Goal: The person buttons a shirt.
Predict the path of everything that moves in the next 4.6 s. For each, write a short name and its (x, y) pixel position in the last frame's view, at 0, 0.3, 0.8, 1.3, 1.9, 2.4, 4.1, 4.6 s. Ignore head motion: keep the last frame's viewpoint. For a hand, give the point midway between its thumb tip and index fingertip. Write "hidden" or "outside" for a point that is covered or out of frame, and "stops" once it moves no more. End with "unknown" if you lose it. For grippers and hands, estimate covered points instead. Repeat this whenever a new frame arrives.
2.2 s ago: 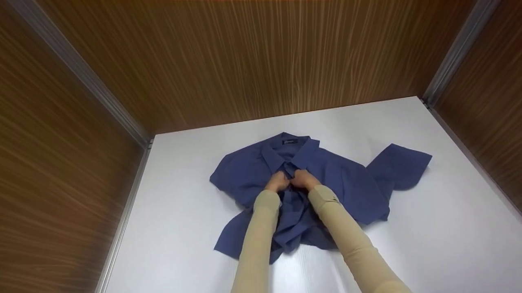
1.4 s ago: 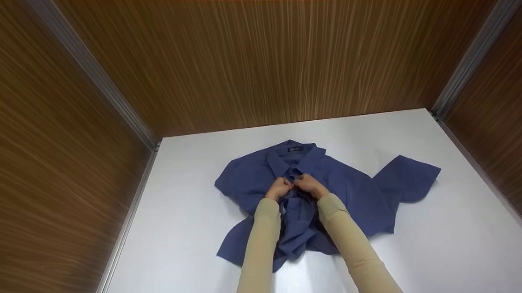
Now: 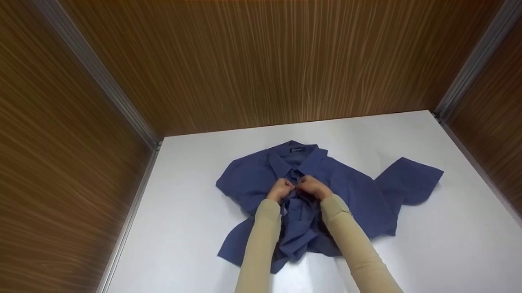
right hand: (303, 186) (303, 186) (301, 186) (300, 187) (302, 183) (302, 183) (300, 187) (316, 165)

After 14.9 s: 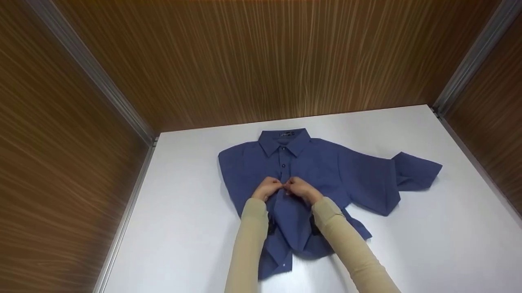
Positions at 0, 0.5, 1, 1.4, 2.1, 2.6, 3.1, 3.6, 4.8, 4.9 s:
left hand: (283, 185) (283, 185) (284, 184) (287, 183) (285, 199) (294, 209) (291, 195) (293, 212) (289, 198) (293, 206)
right hand: (290, 185) (290, 186) (292, 187) (294, 186) (292, 185) (292, 197) (304, 193) (302, 199) (301, 196) (298, 203)

